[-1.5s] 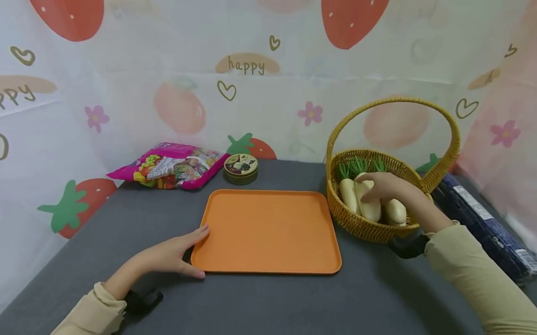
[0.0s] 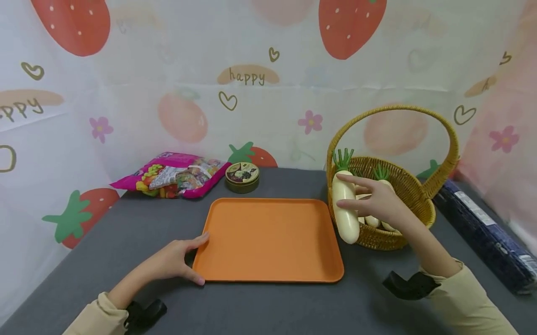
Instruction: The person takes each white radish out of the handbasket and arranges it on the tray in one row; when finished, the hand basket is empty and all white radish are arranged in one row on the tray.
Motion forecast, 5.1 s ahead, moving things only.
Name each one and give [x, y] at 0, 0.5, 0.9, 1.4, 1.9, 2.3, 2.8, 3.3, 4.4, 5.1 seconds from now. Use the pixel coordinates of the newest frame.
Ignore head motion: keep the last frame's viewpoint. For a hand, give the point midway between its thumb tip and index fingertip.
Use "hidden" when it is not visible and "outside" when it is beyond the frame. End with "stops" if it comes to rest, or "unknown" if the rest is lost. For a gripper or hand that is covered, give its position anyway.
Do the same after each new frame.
white radish with green leaves: [345, 206] [295, 210] [266, 214] [239, 222] [232, 230] [226, 235] [224, 236] [216, 241] [211, 241] [211, 241]
right hand: [330, 189] [283, 192] [256, 195] [231, 202] [223, 214] [218, 217] [215, 218] [208, 221] [253, 201] [353, 165]

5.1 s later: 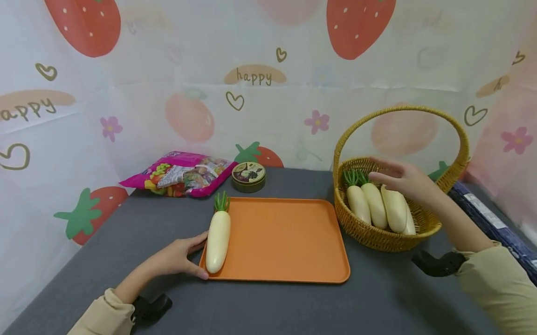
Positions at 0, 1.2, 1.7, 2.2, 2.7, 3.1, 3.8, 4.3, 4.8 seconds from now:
white radish with green leaves: [394, 207] [395, 206] [394, 193] [385, 202] [364, 221] [321, 239] [270, 229] [252, 238] [243, 240]
right hand: [360, 166] [370, 195] [374, 180] [367, 187] [345, 206] [307, 222] [259, 216] [242, 224] [231, 226]

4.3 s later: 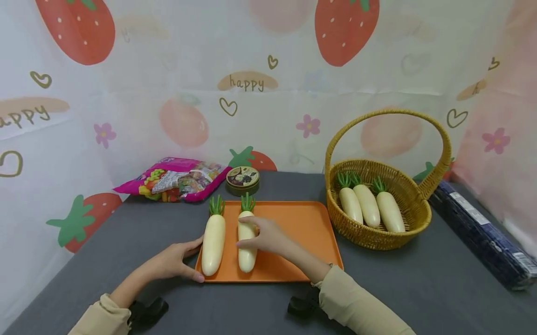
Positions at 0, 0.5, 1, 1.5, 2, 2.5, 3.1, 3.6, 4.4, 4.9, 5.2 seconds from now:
white radish with green leaves: [247, 240] [238, 242] [239, 242] [234, 242] stops
right hand: [236, 227] [226, 229] [231, 225] [229, 224] [231, 224] [236, 221] [291, 180] [326, 163] [331, 176] [330, 195] [332, 201]

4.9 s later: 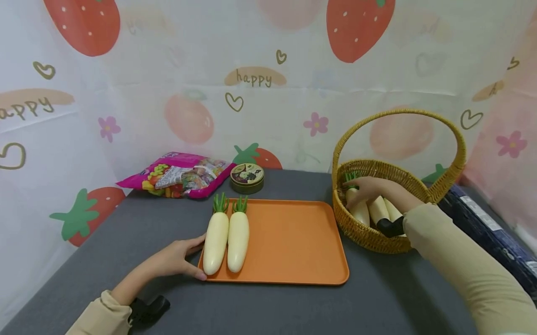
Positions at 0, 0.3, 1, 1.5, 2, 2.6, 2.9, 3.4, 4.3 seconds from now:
white radish with green leaves: [357, 207] [358, 208] [361, 210] [360, 211] [362, 208] [365, 205] [368, 198] [366, 200] [339, 234]
right hand: [336, 195] [338, 201] [341, 204] [339, 206] unknown

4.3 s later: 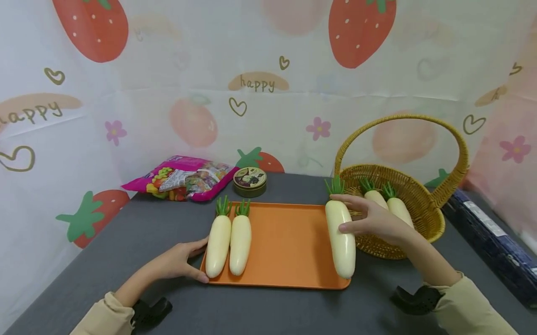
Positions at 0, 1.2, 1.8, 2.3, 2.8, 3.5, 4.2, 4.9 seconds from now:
white radish with green leaves: [341, 237] [274, 246] [264, 244] stops
right hand: [327, 208] [266, 219] [257, 217] [257, 216] [258, 218] [284, 197] [357, 158] [357, 164]

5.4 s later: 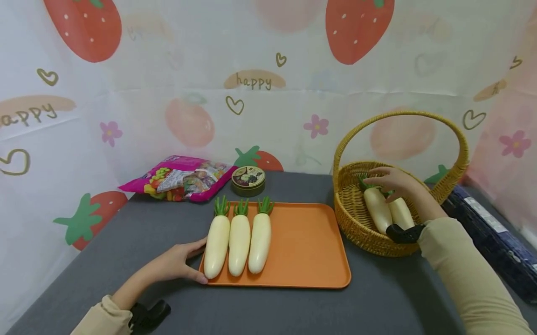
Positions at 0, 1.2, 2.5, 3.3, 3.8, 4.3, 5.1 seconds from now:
white radish with green leaves: [378, 209] [374, 212] [376, 201] [331, 227] [296, 239] [287, 243] [280, 244]
right hand: [356, 176] [352, 199] [361, 180] [317, 202] [286, 214] [275, 219] [271, 217]

